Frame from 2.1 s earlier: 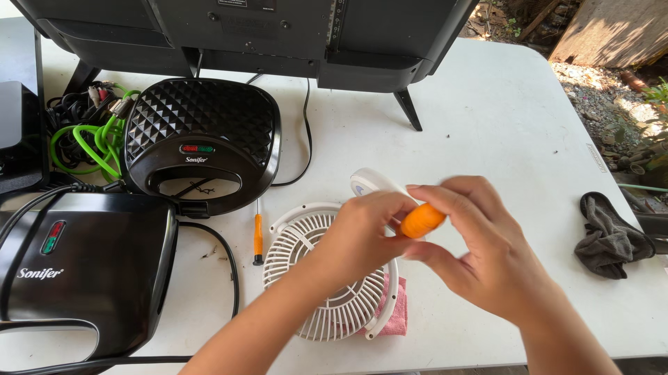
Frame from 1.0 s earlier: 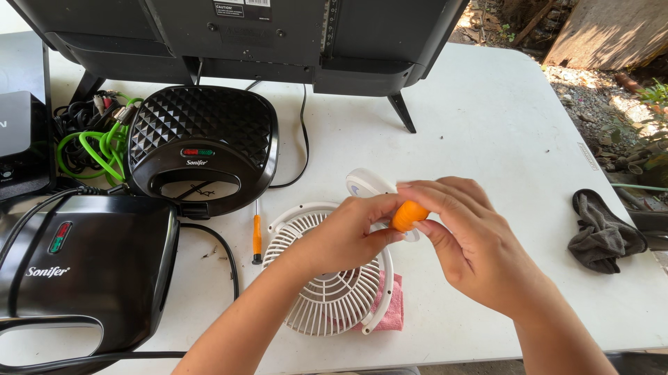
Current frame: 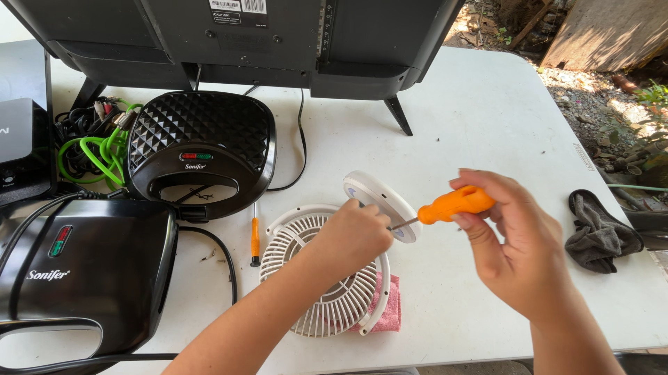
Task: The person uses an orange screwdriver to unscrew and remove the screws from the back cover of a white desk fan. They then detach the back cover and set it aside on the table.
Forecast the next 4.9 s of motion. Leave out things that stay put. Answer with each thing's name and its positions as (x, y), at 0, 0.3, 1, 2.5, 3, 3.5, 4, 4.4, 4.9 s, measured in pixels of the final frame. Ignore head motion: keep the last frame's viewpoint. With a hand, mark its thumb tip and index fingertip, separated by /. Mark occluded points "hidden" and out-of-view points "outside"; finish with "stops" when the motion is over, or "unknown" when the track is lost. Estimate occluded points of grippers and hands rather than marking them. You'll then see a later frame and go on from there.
large orange screwdriver: (440, 209) (460, 205) (475, 207) (351, 184) (351, 178) (357, 177) (355, 180) (359, 183) (360, 177)
left hand: (368, 242)/(368, 245) (370, 239)/(369, 239) (370, 240)/(370, 239) (357, 204)/(364, 176) (361, 204)/(357, 179) (358, 200)/(358, 185) (359, 198)/(364, 175) (361, 200)/(372, 164) (367, 196)/(368, 169)
right hand: (458, 213)/(466, 175) (482, 204)/(493, 170) (499, 208)/(516, 175) (371, 195)/(340, 167) (361, 189)/(340, 156) (357, 186)/(347, 152) (358, 191)/(343, 168) (374, 185)/(345, 174) (371, 199)/(385, 134)

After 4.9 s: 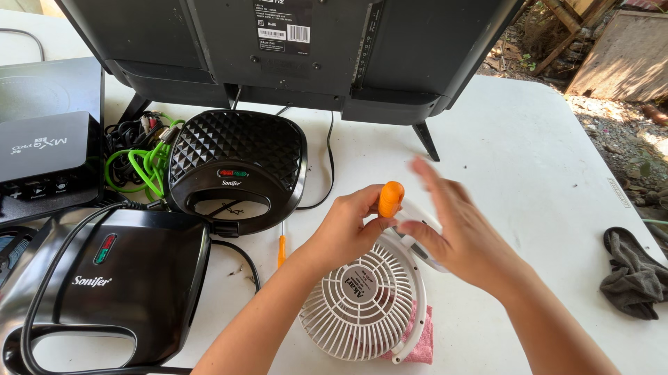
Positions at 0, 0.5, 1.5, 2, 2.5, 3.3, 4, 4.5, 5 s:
large orange screwdriver: (389, 202) (392, 237) (391, 270) (388, 272) (376, 277) (392, 272) (383, 274) (378, 273) (384, 273)
white desk fan: (361, 291) (404, 295) (403, 301) stops
left hand: (396, 222)/(398, 194) (399, 266)/(392, 231) (373, 287)/(383, 260) (372, 284)/(388, 263) (385, 299)/(390, 258) (380, 284)/(384, 262) (383, 287)/(382, 262) (378, 281)/(398, 254) (395, 286)/(375, 257)
right hand: (402, 226)/(417, 162) (377, 238)/(369, 222) (402, 288)/(393, 239) (405, 285)/(380, 266) (416, 292)/(385, 289) (399, 303)/(389, 249) (385, 300)/(372, 255) (430, 307)/(402, 297) (396, 298)/(384, 264)

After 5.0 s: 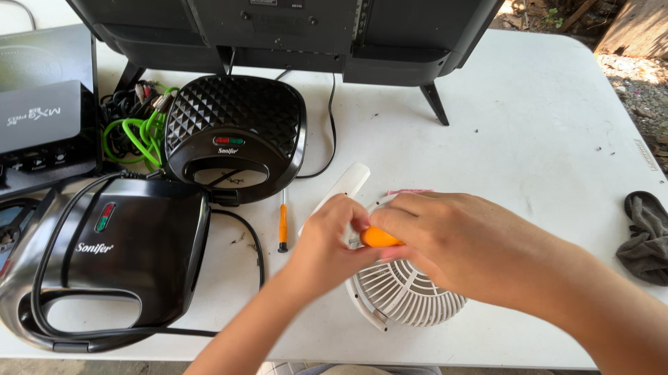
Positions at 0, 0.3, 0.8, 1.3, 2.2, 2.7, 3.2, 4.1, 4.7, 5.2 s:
large orange screwdriver: (378, 237) (375, 237) (369, 236) (370, 227) (374, 222) (376, 221) (375, 220) (375, 217) (371, 220) (367, 226)
left hand: (390, 251)/(369, 223) (370, 245)/(382, 224) (374, 256)/(386, 223) (379, 252)/(384, 206) (387, 237)/(367, 210) (387, 237)/(375, 202) (385, 238)/(374, 208) (378, 237)/(375, 214) (393, 239)/(386, 202) (380, 240)/(376, 197)
right hand: (388, 261)/(375, 227) (402, 260)/(382, 259) (412, 264)/(391, 256) (422, 251)/(377, 240) (385, 250)/(389, 222) (388, 251)/(393, 221) (383, 251)/(385, 215) (375, 249)/(378, 199) (381, 241)/(378, 212) (376, 250)/(370, 223)

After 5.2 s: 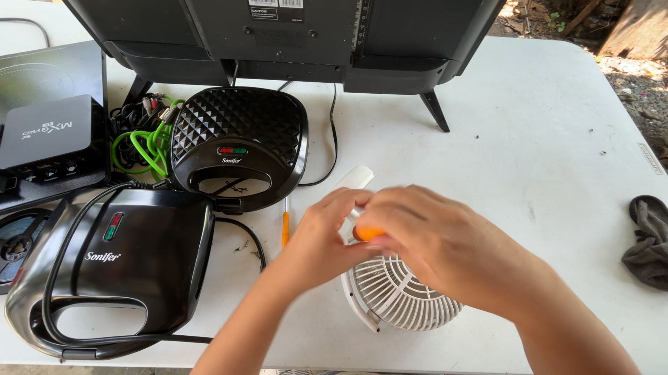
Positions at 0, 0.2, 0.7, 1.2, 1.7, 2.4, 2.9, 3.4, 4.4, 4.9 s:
large orange screwdriver: (366, 232) (364, 228) (380, 212) (376, 220) (447, 213) (513, 321) (403, 307) (384, 295) (381, 310) (379, 309)
white desk fan: (396, 268) (396, 268) (396, 268) (396, 268) (404, 271) (418, 325) (395, 258) (395, 257) (393, 260) (389, 280)
left hand: (380, 246)/(376, 203) (371, 250)/(380, 226) (373, 246)/(376, 225) (377, 236)/(374, 216) (352, 211)/(353, 190) (345, 277)/(339, 250) (334, 262)/(340, 236) (350, 273)/(344, 247) (353, 282)/(344, 253) (376, 324)/(391, 279)
right hand: (375, 257)/(368, 230) (401, 254)/(366, 245) (391, 253)/(346, 230) (370, 239)/(362, 198) (466, 212)/(480, 167) (501, 357)/(527, 313) (415, 331)/(420, 274) (390, 304)/(385, 257) (391, 335)/(378, 289) (394, 315)/(370, 302)

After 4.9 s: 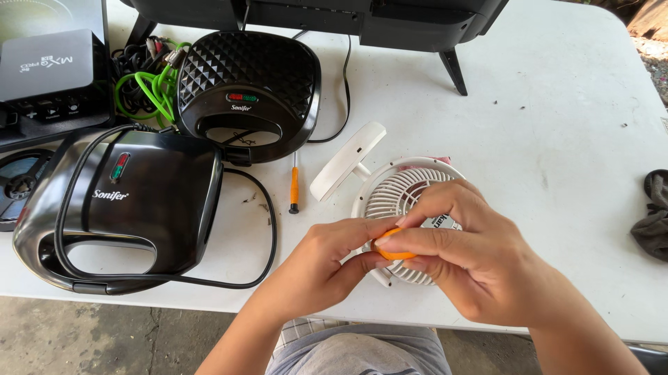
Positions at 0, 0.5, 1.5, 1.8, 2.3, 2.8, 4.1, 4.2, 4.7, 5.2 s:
large orange screwdriver: (391, 246) (385, 249) (373, 254) (386, 251) (387, 248) (386, 254) (408, 240) (413, 240) (441, 234) (453, 231)
left hand: (383, 266)/(402, 224) (386, 270)/(405, 232) (378, 274)/(397, 236) (394, 268)/(395, 222) (389, 274)/(398, 227) (388, 272)/(401, 229) (356, 258)/(362, 247) (354, 258)/(362, 250) (347, 252)/(356, 243) (355, 246)/(353, 241)
right hand: (405, 253)/(384, 238) (416, 274)/(380, 253) (404, 281)/(377, 264) (386, 276)/(378, 237) (392, 271)/(386, 231) (396, 279)/(379, 238) (407, 258)/(412, 209) (411, 259)/(421, 209) (441, 251)/(469, 202) (455, 251)/(485, 198)

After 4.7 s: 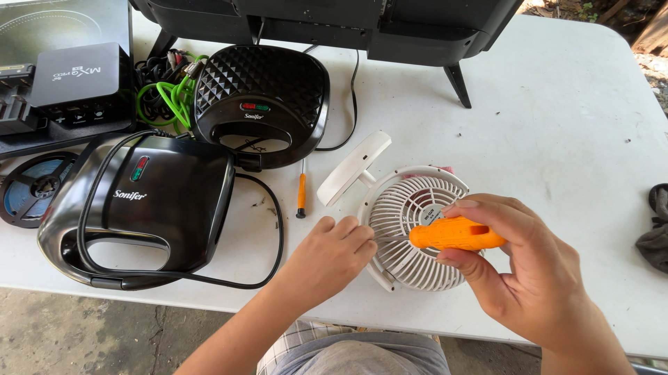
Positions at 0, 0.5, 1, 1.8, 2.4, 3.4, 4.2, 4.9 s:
large orange screwdriver: (443, 234) (454, 232) (460, 229) (416, 242) (406, 234) (406, 245) (408, 236) (457, 232)
left hand: (355, 256)/(364, 247) (362, 251)/(361, 245) (359, 258)/(365, 251) (368, 246)/(385, 233) (379, 253)/(394, 230) (382, 256)/(391, 234) (368, 269)/(375, 251) (340, 233)/(341, 229)
right hand: (443, 250)/(468, 204) (456, 251)/(483, 201) (461, 244)/(489, 197) (413, 260)/(421, 214) (407, 249)/(405, 203) (397, 279)/(397, 213) (405, 248)/(410, 205) (459, 242)/(494, 196)

